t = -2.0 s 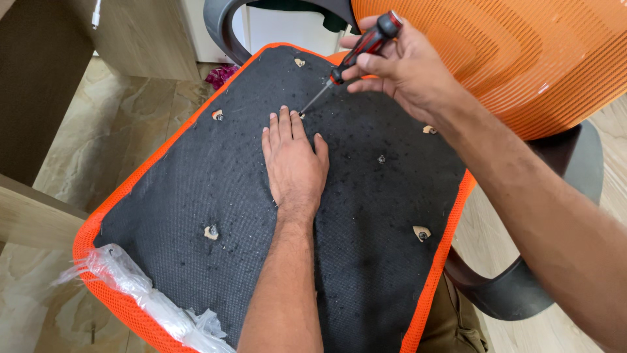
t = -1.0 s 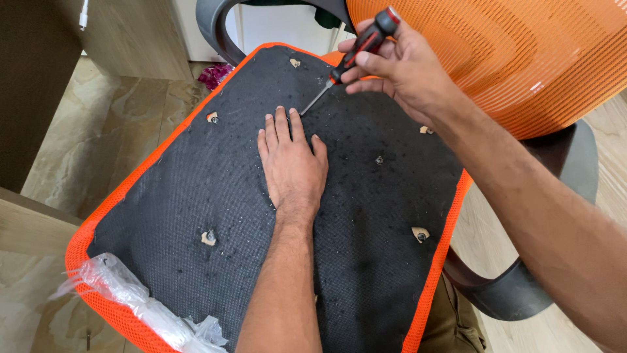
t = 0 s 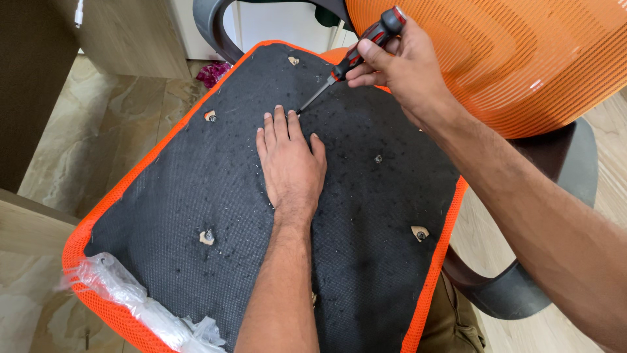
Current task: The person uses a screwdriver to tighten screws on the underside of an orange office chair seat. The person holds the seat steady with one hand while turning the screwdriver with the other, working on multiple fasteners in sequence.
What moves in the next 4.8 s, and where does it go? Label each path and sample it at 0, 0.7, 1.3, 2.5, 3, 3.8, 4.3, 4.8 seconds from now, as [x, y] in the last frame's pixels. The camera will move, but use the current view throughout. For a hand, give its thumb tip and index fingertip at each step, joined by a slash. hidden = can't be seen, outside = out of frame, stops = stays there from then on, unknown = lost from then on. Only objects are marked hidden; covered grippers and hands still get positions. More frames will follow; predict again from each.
black and red screwdriver: [351, 61] [341, 61] [344, 58] [348, 60] [350, 59] [340, 79] [340, 97] [339, 71]
right hand: [366, 43]/[374, 31] [351, 53]/[349, 32] [358, 50]/[354, 27] [362, 49]/[362, 32] [363, 44]/[363, 30] [344, 94]/[329, 70] [349, 112]/[327, 94] [351, 75]/[341, 47]

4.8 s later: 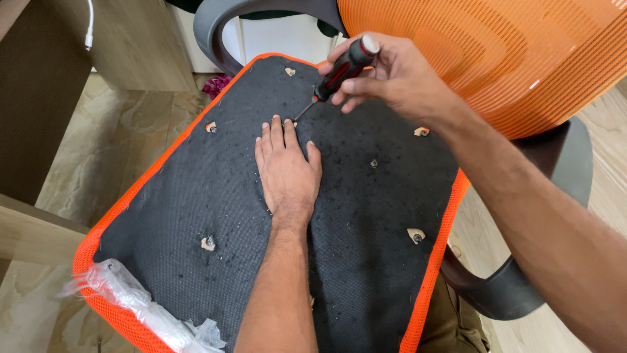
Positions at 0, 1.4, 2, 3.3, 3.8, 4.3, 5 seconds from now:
right hand: [344, 85]/[334, 59] [339, 84]/[344, 48] [340, 77]/[351, 60] [342, 72]/[345, 51] [349, 69]/[353, 44] [348, 68]/[356, 49] [354, 66]/[359, 49]

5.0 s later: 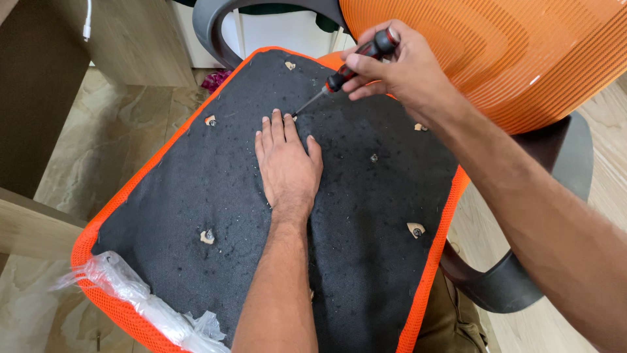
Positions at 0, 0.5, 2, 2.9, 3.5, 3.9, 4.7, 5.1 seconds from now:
black and red screwdriver: [344, 75] [341, 69] [350, 62] [346, 67] [345, 67] [343, 65] [344, 75] [345, 71]
right hand: [356, 60]/[361, 43] [354, 61]/[352, 40] [369, 37]/[366, 33] [363, 39]/[360, 36] [364, 37]/[359, 37] [364, 37]/[358, 34] [354, 68]/[354, 40] [353, 63]/[352, 50]

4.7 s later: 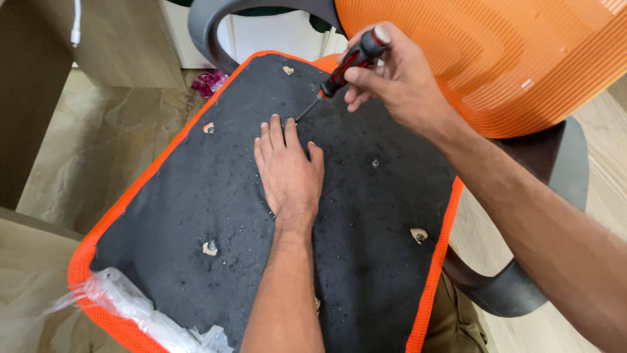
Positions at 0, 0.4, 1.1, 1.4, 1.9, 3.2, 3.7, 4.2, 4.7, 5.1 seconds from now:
black and red screwdriver: [339, 76] [340, 72] [341, 85] [357, 94] [448, 167] [471, 154] [457, 139] [447, 135] [434, 116] [417, 99]
orange chair seat with black underside: [285, 211] [282, 206] [284, 200] [279, 194] [282, 196] [286, 208] stops
left hand: [310, 143]/[287, 118] [307, 139]/[285, 115] [176, 168]/[132, 167] [179, 174]/[123, 162] [179, 105]/[107, 73] [390, 237]/[370, 188] [401, 223]/[365, 166] [393, 206]/[368, 159] [390, 202]/[373, 162] [390, 201]/[373, 162]
right hand: [349, 70]/[349, 42] [348, 65]/[347, 52] [354, 87]/[346, 67] [382, 83]/[370, 74] [484, 141]/[472, 146] [475, 156]/[496, 134] [463, 138]/[483, 121] [448, 133]/[468, 115] [430, 116]/[448, 92] [416, 74]/[423, 64]

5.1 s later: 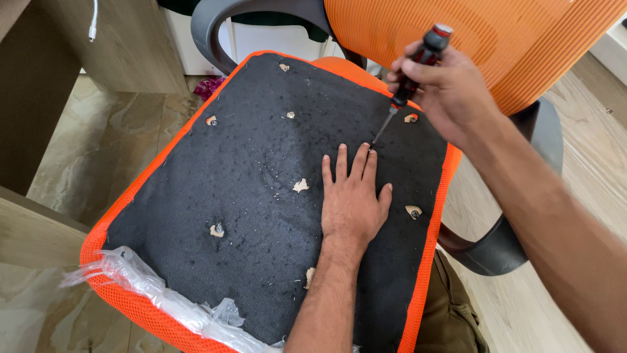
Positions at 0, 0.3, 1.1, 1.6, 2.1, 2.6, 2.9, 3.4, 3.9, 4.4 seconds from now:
black and red screwdriver: [408, 88] [399, 91] [396, 82] [401, 82] [403, 83] [402, 83] [399, 82] [408, 83] stops
right hand: [406, 65]/[411, 56] [390, 40]/[402, 69] [392, 85]/[390, 57] [397, 76]/[396, 55] [401, 78]/[400, 61] [397, 83]/[395, 65] [393, 82]/[388, 65] [404, 88]/[400, 64] [401, 81]/[401, 67] [406, 75]/[402, 54]

